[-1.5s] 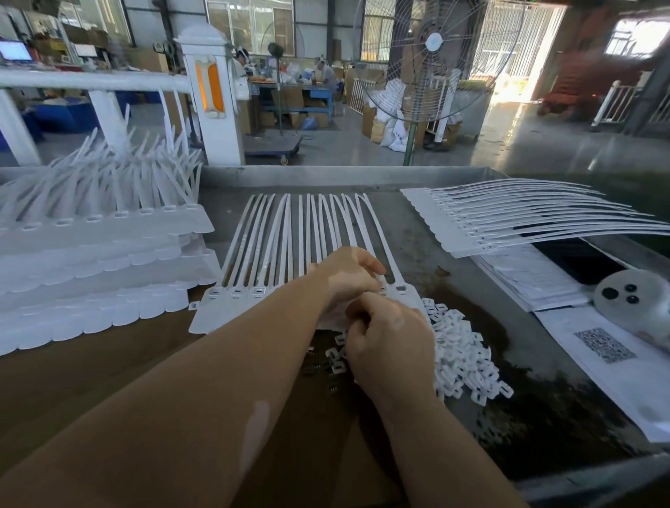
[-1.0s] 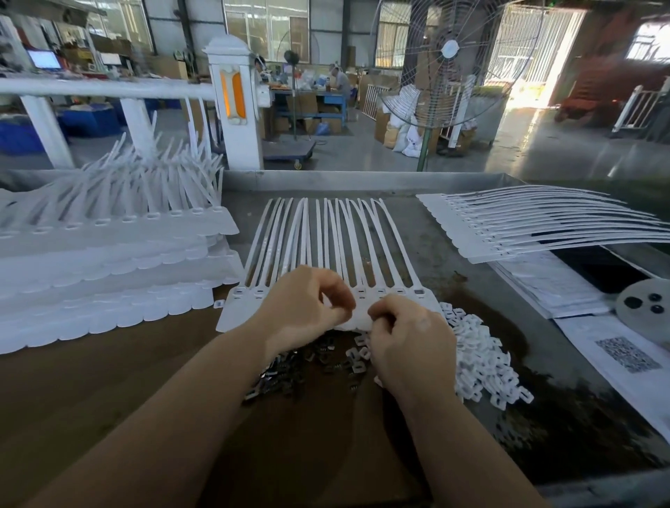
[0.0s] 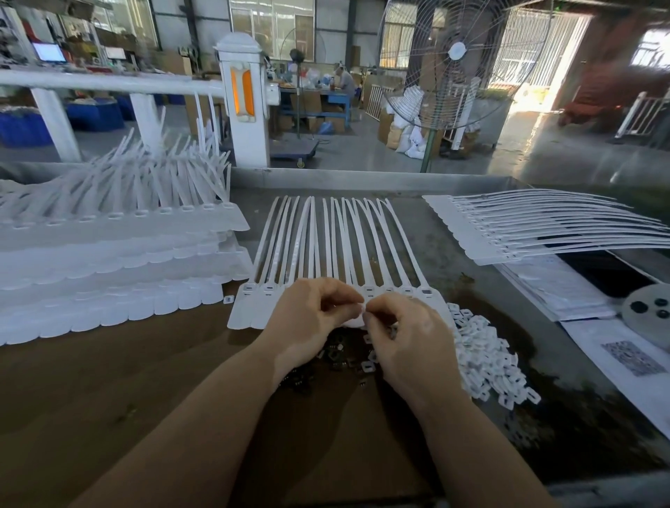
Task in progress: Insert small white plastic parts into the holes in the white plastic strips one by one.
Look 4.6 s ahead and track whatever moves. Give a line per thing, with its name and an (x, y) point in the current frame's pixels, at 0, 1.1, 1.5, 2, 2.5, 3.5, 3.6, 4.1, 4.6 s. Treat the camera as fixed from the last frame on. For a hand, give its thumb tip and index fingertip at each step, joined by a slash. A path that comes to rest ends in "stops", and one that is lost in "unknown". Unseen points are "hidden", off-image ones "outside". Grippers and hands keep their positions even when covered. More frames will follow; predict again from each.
small white plastic part: (362, 307) (365, 291) (407, 277) hidden hidden hidden hidden hidden hidden
left hand: (363, 307)/(370, 299) (368, 287)/(373, 283) (408, 276)/(411, 274) (422, 283)/(425, 281) (420, 290)/(412, 284) (428, 292)/(419, 286) (425, 291)/(417, 287) (434, 290)/(418, 286) (432, 290)/(419, 289)
right hand: (365, 314)/(363, 313) (381, 324)/(377, 321) (386, 320)/(383, 326) (384, 314)/(383, 318) (382, 315)/(381, 317) (385, 311)/(387, 314) stops

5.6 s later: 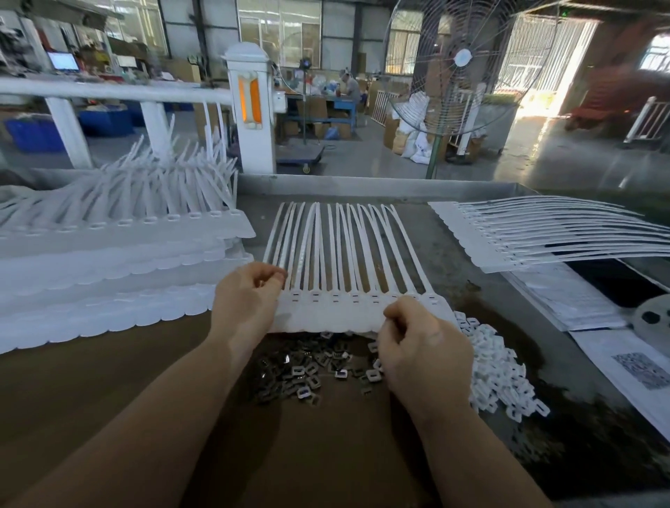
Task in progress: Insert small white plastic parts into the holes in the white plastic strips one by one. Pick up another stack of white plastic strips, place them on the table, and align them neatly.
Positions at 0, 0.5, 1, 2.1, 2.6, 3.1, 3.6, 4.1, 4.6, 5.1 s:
white plastic strip of ties: (138, 218) (138, 218) (138, 218) (138, 218) (138, 218) (138, 218) (172, 241) (165, 242) (202, 244) (270, 234)
left hand: (279, 267)/(288, 270) (270, 273)/(281, 272) (253, 303)/(273, 270) (311, 314)/(307, 295) (287, 279)/(280, 260) (254, 259)/(241, 224) (292, 274)/(295, 256) (271, 254)/(239, 231) (289, 261)/(272, 238) (330, 292)/(334, 254)
right hand: (391, 320)/(386, 323) (389, 326)/(385, 324) (390, 335)/(382, 316) (380, 337)/(368, 328) (381, 339)/(370, 331) (381, 339)/(370, 331) (379, 336)/(369, 331) (380, 336)/(369, 331) (379, 335)/(369, 331) (382, 333)/(367, 304)

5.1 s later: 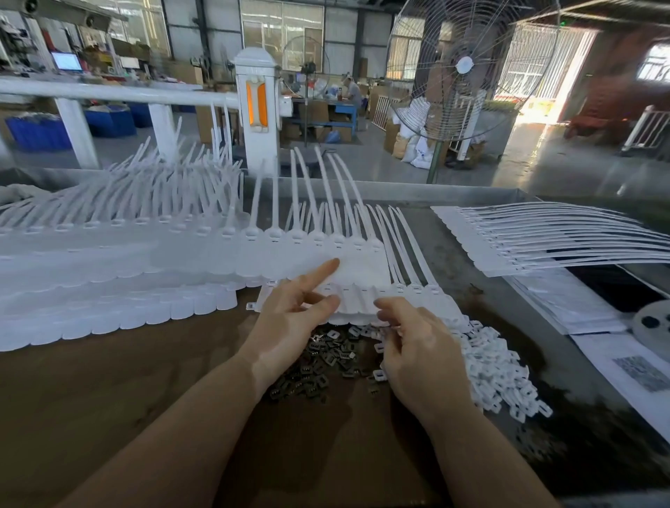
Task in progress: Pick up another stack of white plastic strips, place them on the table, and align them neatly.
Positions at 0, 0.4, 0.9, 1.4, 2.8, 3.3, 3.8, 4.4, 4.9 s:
white plastic strip of ties: (274, 236) (294, 226) (293, 230) (302, 230) (356, 269) (354, 281) (357, 281) stops
left hand: (339, 293)/(344, 256) (343, 297)/(356, 262) (334, 296)/(354, 266) (343, 300)/(363, 268) (252, 268)/(264, 263) (264, 275)/(265, 265) (268, 275)/(272, 264) (272, 282)/(273, 270) (278, 287)/(273, 273)
right hand: (390, 334)/(375, 305) (392, 334)/(375, 287) (393, 334)/(375, 303) (393, 337)/(377, 274) (430, 320)/(450, 272) (431, 319)/(435, 274) (411, 326)/(396, 303) (359, 329)/(350, 306) (355, 326)/(349, 307)

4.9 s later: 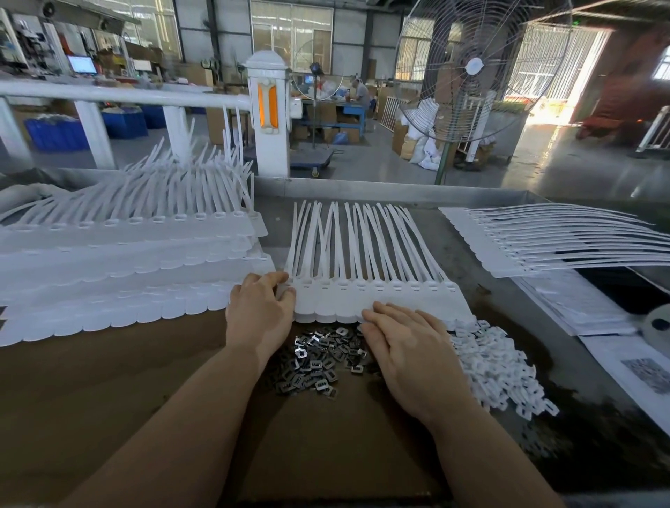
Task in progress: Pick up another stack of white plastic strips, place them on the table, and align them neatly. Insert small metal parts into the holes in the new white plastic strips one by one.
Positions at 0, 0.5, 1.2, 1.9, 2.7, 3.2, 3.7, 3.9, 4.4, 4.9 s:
left hand: (288, 284)/(283, 271) (287, 284)/(284, 271) (286, 284)/(284, 273) (287, 284)/(284, 273) (286, 286)/(285, 273) (289, 286)/(287, 274) (340, 316)/(342, 321) (348, 325)/(353, 320) (354, 354)/(356, 336) (356, 347)/(357, 335)
right hand: (363, 323)/(357, 305) (364, 325)/(361, 315) (367, 328)/(365, 323) (367, 328)/(367, 326) (363, 330)/(365, 329) (361, 302)/(376, 325) (370, 305)/(382, 331) stops

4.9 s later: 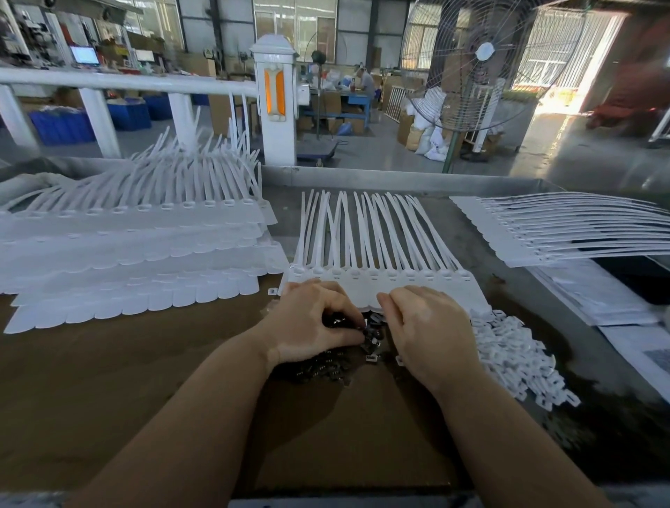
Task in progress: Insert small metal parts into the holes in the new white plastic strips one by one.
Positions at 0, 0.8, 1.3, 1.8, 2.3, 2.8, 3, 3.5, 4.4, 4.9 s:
small metal clip: hidden hidden hidden hidden (361, 299) (351, 284) (346, 280) (339, 276) (328, 268) (311, 261)
left hand: (370, 335)/(371, 323) (369, 383)/(391, 326) (375, 325)/(379, 318) (375, 324)/(377, 321) (361, 296)/(360, 298) (347, 281)/(358, 274) (341, 276)/(350, 274) (335, 278)/(336, 270) (326, 270)/(329, 266) (309, 260)/(314, 251)
right hand: (385, 293)/(396, 319) (386, 294)/(396, 320) (388, 293)/(397, 320) (385, 294)/(398, 321) (385, 295)/(397, 322) (385, 296)/(399, 322) (385, 296)/(398, 322) (385, 296)/(396, 322) (382, 306)/(379, 291) (382, 311)/(379, 309)

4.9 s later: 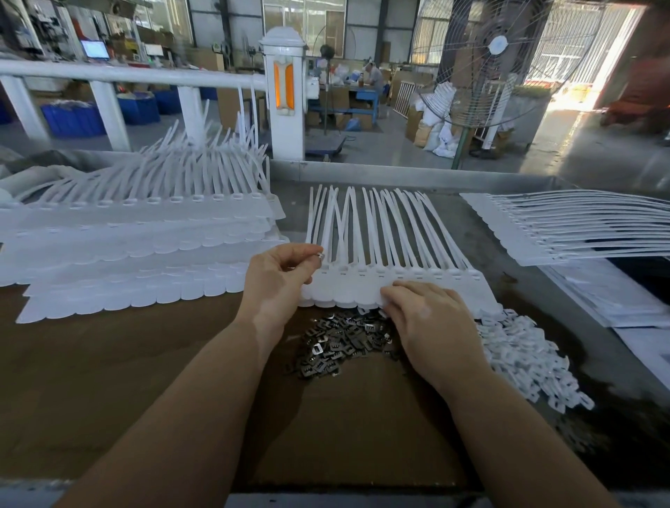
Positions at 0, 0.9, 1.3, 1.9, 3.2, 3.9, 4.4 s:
white plastic strip of ties: (388, 268) (388, 268) (388, 268) (390, 270) (386, 274) (388, 281) (387, 282)
small metal clip: (320, 256) (317, 263) (318, 263) (319, 266) (306, 260) (308, 273) (303, 277)
left hand: (318, 254)/(324, 245) (313, 260)/(322, 249) (314, 261)/(323, 252) (315, 263)/(324, 255) (302, 257)/(306, 251) (302, 266)/(304, 266) (295, 263)/(298, 267)
right hand: (391, 308)/(388, 305) (396, 302)/(395, 302) (390, 301)/(386, 291) (386, 303)/(383, 281) (377, 307)/(381, 309) (386, 310)/(388, 321) (393, 319)/(389, 324)

